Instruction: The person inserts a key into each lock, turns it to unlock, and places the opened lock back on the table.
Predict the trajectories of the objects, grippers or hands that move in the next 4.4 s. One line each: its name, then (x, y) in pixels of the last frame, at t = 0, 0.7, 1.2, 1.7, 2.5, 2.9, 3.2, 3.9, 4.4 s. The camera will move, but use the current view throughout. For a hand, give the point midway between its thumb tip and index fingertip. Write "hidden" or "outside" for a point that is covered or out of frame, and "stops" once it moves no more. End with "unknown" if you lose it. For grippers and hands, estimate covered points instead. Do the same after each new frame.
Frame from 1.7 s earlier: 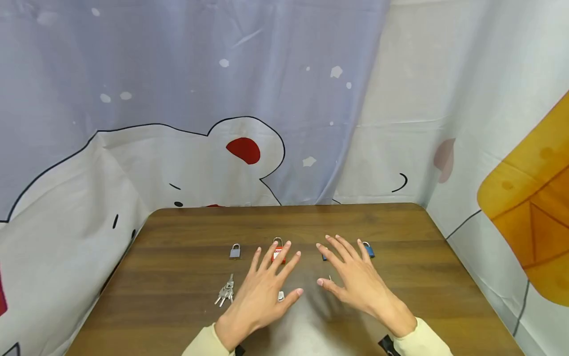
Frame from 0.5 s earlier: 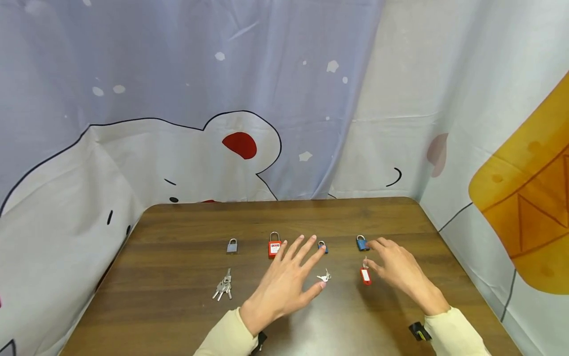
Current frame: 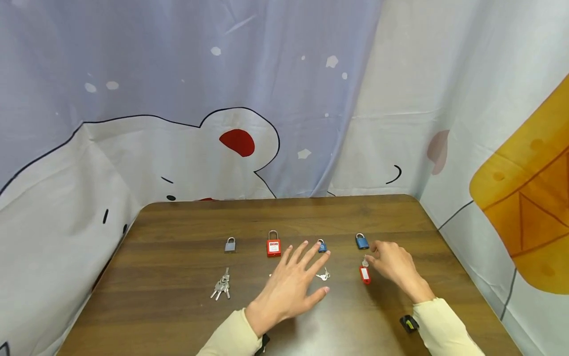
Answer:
key with red tag: (365, 271) (366, 271) (368, 272) (372, 273) (363, 256) (352, 248) (343, 242) (320, 246) (310, 254)
left hand: (325, 268) (329, 279) (330, 279) (330, 279) (317, 258) (309, 249) (304, 245) (296, 241) (295, 242)
right hand: (364, 253) (362, 263) (363, 263) (366, 265) (359, 248) (347, 242) (340, 237) (316, 241) (305, 248)

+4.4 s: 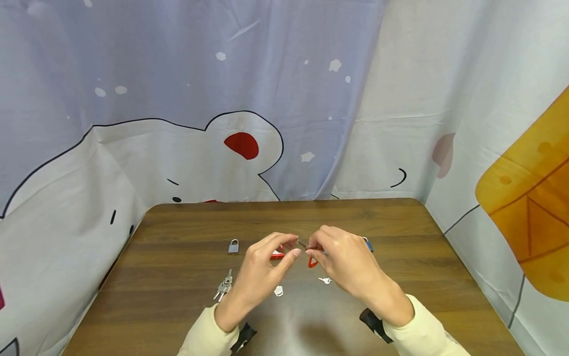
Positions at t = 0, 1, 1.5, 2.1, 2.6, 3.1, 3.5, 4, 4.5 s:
key with red tag: (311, 256) (303, 261) (304, 260) (308, 254) (305, 253) (317, 251) (336, 250) (342, 253) (342, 254)
left hand: (297, 244) (296, 249) (295, 248) (297, 250) (295, 247) (296, 238) (310, 235) (331, 235) (351, 236)
right hand: (307, 250) (302, 253) (303, 247) (300, 257) (301, 256) (310, 251) (327, 247) (332, 247) (334, 251)

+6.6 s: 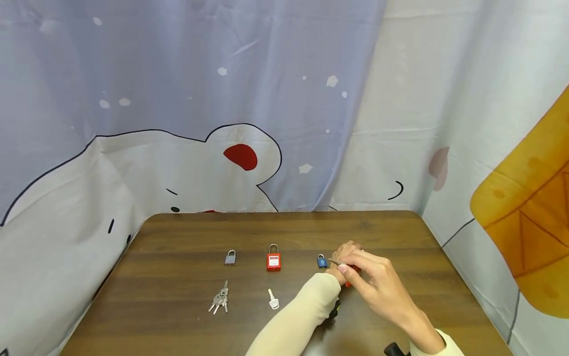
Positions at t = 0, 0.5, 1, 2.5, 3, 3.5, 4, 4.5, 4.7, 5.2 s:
larger blue padlock: hidden hidden hidden hidden (363, 244) (354, 235) (346, 224) (329, 216) (319, 213) (290, 222)
key with red tag: (343, 270) (347, 271) (346, 271) (343, 270) (339, 269) (337, 270) (336, 270) (329, 263) (325, 260) (317, 258)
left hand: (359, 253) (360, 255) (361, 257) (359, 253) (359, 244) (354, 236) (345, 225) (328, 216) (318, 215) (289, 221)
right hand: (335, 266) (338, 265) (337, 265) (336, 266) (332, 265) (328, 264) (325, 262) (319, 256) (315, 253) (308, 250)

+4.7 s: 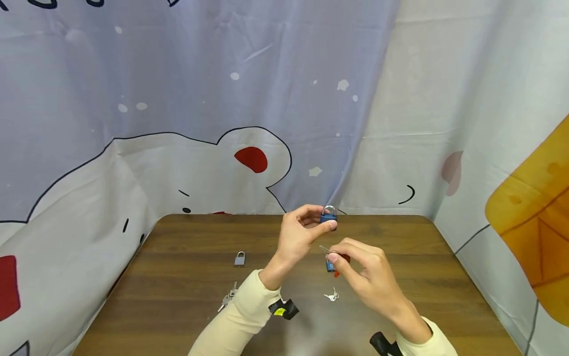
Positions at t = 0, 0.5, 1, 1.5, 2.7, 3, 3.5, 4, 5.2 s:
larger blue padlock: (329, 217) (300, 225) (281, 229) (283, 234) (292, 240) (295, 242) (298, 244) (299, 246) (302, 248)
key with red tag: (335, 264) (328, 261) (319, 265) (310, 266) (311, 268) (311, 269) (320, 264) (317, 266) (319, 274)
left hand: (328, 218) (299, 224) (278, 225) (279, 229) (289, 237) (292, 238) (295, 240) (297, 244) (302, 247)
right hand: (325, 256) (318, 253) (308, 256) (300, 258) (300, 257) (300, 258) (302, 258) (304, 257) (307, 263)

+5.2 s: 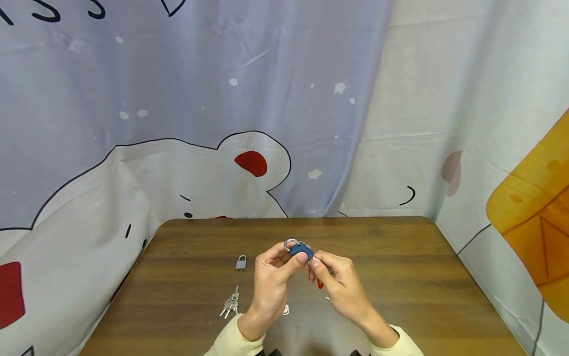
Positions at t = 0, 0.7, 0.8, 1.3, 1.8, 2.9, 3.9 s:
larger blue padlock: (300, 250) (300, 252) (300, 252) (299, 251) (298, 251) (306, 269) (307, 272)
key with red tag: (318, 276) (317, 277) (317, 279) (316, 279) (315, 273) (301, 288) (301, 291)
left hand: (300, 249) (300, 250) (300, 250) (300, 250) (300, 250) (309, 270) (307, 273)

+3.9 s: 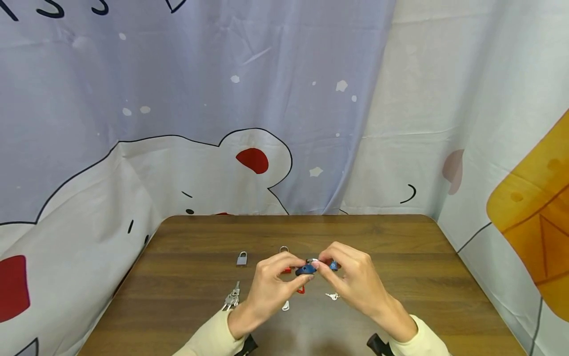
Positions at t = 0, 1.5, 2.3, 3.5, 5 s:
larger blue padlock: (308, 268) (308, 264) (314, 258) (358, 265) (370, 260)
key with red tag: (301, 287) hidden (314, 285) (358, 280) (369, 274)
left hand: (307, 269) (302, 261) (314, 257) (355, 260) (363, 258)
right hand: (312, 263) (330, 249) (341, 259) (355, 266) (362, 269)

